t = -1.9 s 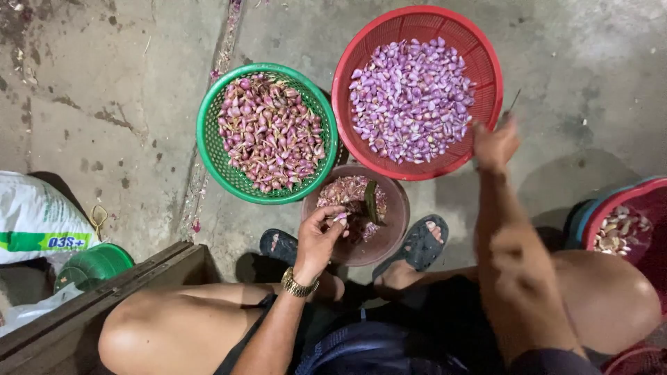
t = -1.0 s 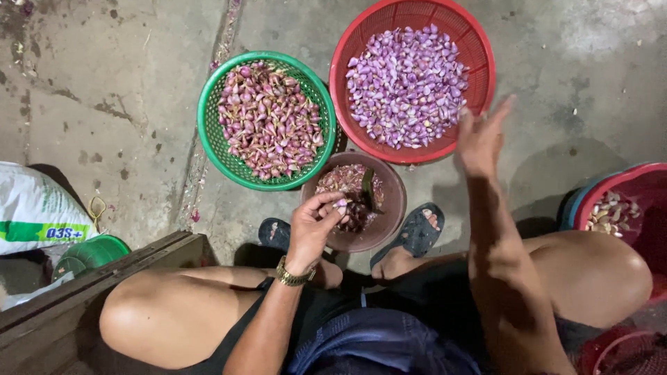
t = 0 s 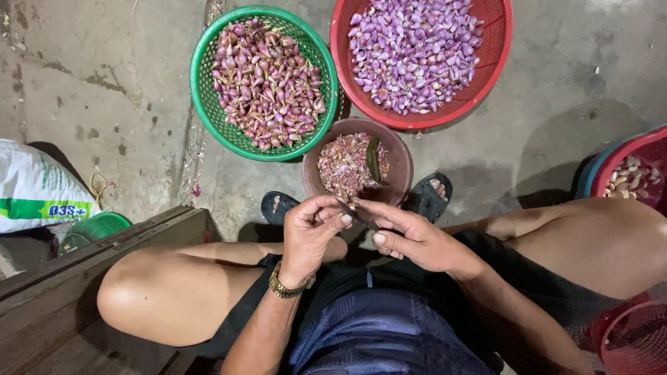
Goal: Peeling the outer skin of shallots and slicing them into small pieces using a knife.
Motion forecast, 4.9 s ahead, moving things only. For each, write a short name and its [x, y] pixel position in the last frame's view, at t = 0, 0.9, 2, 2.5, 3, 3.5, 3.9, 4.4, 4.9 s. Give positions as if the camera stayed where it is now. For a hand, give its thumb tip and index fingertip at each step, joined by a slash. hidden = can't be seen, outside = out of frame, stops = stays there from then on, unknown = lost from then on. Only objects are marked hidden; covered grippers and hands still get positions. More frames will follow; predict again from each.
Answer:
green-handled knife: [377, 227] [392, 229] [377, 220] [376, 218] [393, 225] [375, 215] [376, 215] [391, 217] [386, 220]
small purple shallot: [347, 209] [348, 203] [348, 203] [349, 204] [348, 193] [349, 199] stops
left hand: [348, 218]/[343, 201] [348, 209]/[344, 197] [346, 208]/[341, 194] [351, 210]/[342, 200] [344, 196]/[344, 175] [347, 204]/[338, 193] [354, 200]/[345, 193] [350, 202]/[347, 188] [349, 203]/[346, 189]
right hand: [379, 236]/[359, 201] [385, 216]/[366, 190] [379, 231]/[357, 197] [377, 227]/[357, 196] [382, 212]/[366, 184] [376, 223]/[357, 190] [375, 220]/[357, 195] [385, 212]/[364, 182] [384, 217]/[364, 185]

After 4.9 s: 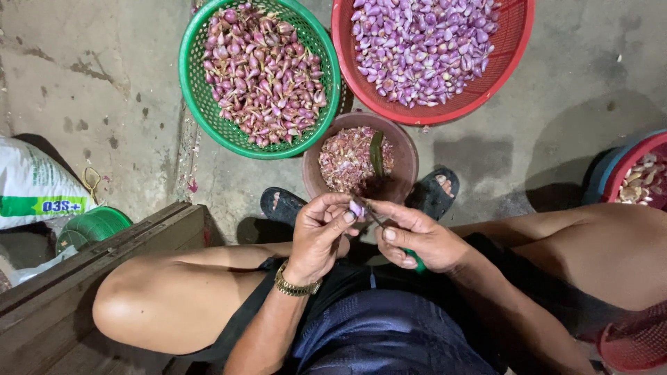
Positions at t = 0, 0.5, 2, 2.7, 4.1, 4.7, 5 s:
green-handled knife: [392, 234] [392, 232] [398, 226] [404, 190] [390, 236] [392, 237] [379, 231]
small purple shallot: [356, 208] [355, 205] [346, 199] hidden hidden hidden hidden
left hand: [353, 214]/[349, 198] [350, 212]/[348, 194] [342, 205]/[338, 197] [259, 75]/[256, 65] [346, 210]/[345, 200] [350, 215]/[346, 201] [352, 217]/[346, 203]
right hand: [389, 231]/[369, 197] [388, 228]/[370, 192] [387, 211]/[374, 177] [375, 193]/[379, 191] [385, 228]/[364, 199] [387, 228]/[367, 198] [381, 239]/[362, 201]

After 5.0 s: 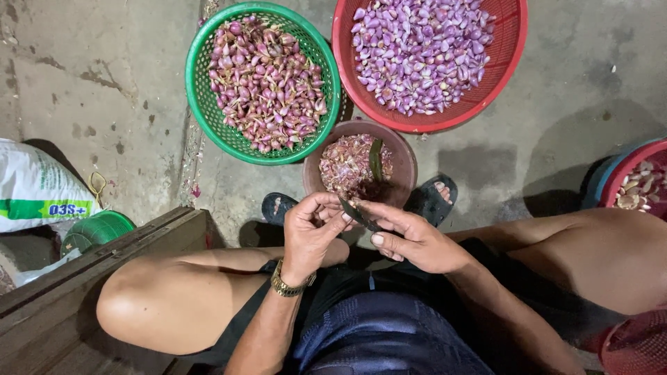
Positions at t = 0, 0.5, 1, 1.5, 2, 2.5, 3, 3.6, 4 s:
green-handled knife: [375, 228] [375, 221] [392, 228] [387, 240] [384, 232] [393, 233] [391, 232] [391, 228] [388, 233]
left hand: [348, 216]/[343, 202] [360, 217]/[351, 207] [343, 204]/[347, 181] [342, 204]/[334, 195] [361, 214]/[350, 208] [355, 212]/[348, 196] stops
right hand: [377, 236]/[358, 200] [377, 226]/[360, 203] [382, 215]/[371, 189] [378, 241]/[359, 196] [380, 234]/[360, 205] [386, 231]/[370, 192] [385, 226]/[369, 193] [387, 225]/[370, 191] [383, 233]/[366, 191]

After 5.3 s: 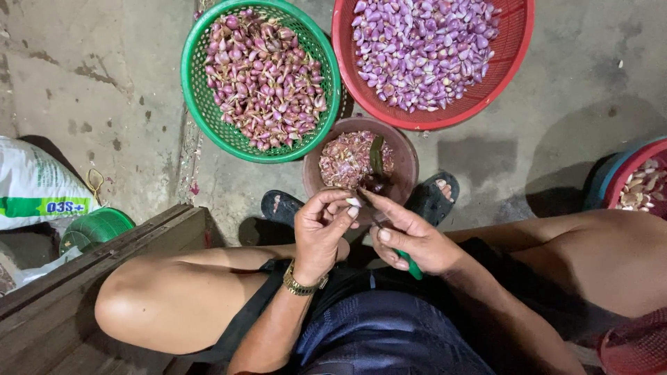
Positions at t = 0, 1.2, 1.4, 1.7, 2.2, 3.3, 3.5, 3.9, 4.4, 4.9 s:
green-handled knife: [390, 234] [397, 225] [392, 210] [400, 207] [391, 202] [381, 206] [387, 204] [397, 217] [402, 217] [395, 246]
small purple shallot: [353, 203] [347, 189] [352, 159] hidden hidden hidden hidden hidden hidden hidden
unpeeled pinkish shallot: hidden hidden hidden hidden hidden hidden hidden hidden [347, 226] [326, 227]
left hand: [356, 210]/[348, 195] [346, 196]/[338, 183] [350, 160]/[341, 145] [286, 91]/[282, 85] [280, 66]/[276, 61] [255, 73]/[258, 56] [274, 97]/[270, 88] [358, 221]/[359, 204] [359, 231]/[366, 210] [361, 228]/[357, 214]
right hand: [382, 232]/[366, 189] [387, 209]/[380, 174] [389, 196]/[388, 170] [380, 192]/[377, 206] [367, 209]/[371, 216] [362, 221]/[370, 184] [366, 208]/[368, 211] [365, 225]/[369, 212] [379, 216]/[378, 216] [395, 231]/[371, 207]

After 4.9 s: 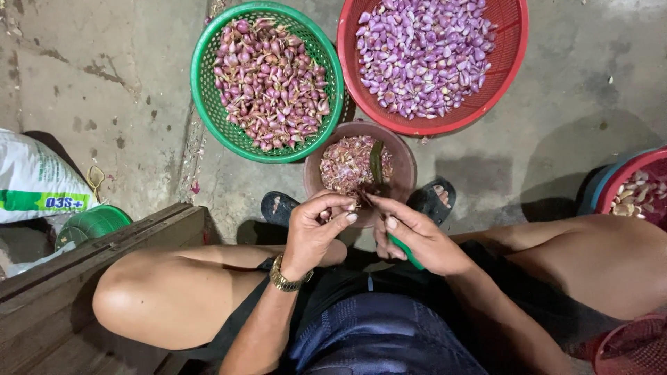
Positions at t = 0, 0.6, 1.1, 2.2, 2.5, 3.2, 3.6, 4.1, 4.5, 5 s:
green-handled knife: [392, 235] [379, 229] [379, 227] [383, 231] [383, 226] stops
right hand: [392, 221]/[369, 197] [382, 238]/[361, 203] [382, 235]/[364, 206] [382, 237]/[364, 202] [382, 231]/[365, 203] [388, 224]/[377, 188] [386, 230]/[369, 192] [381, 234]/[363, 200] [383, 228]/[367, 194] [383, 228]/[367, 195]

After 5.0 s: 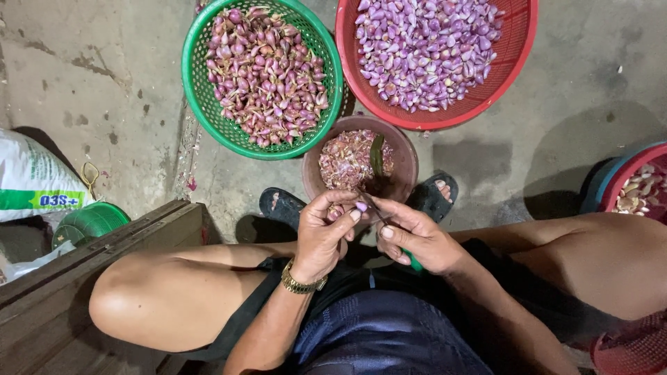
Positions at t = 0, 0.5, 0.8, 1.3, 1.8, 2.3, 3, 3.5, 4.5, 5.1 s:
green-handled knife: [391, 230] [393, 227] [390, 234] [386, 234] [389, 233] [397, 227] [391, 225] [395, 203] [396, 242] [394, 237]
unpeeled pinkish shallot: [335, 213] [333, 210] [332, 208] [332, 210] [334, 211] [333, 210] [364, 170] [365, 211] [356, 206] [360, 206]
left hand: [358, 212]/[352, 194] [357, 209]/[350, 197] [359, 209]/[350, 194] [358, 212]/[348, 202] [361, 212]/[353, 202] [354, 207]/[352, 196] [360, 168]/[371, 144] [366, 217]/[361, 201] [361, 215]/[356, 195] [363, 215]/[356, 201]
right hand: [385, 232]/[369, 197] [387, 228]/[373, 190] [384, 236]/[367, 196] [383, 240]/[365, 202] [384, 233]/[365, 203] [388, 222]/[377, 188] [379, 202]/[381, 178] [372, 219]/[386, 172] [391, 228]/[374, 197] [391, 233]/[373, 198]

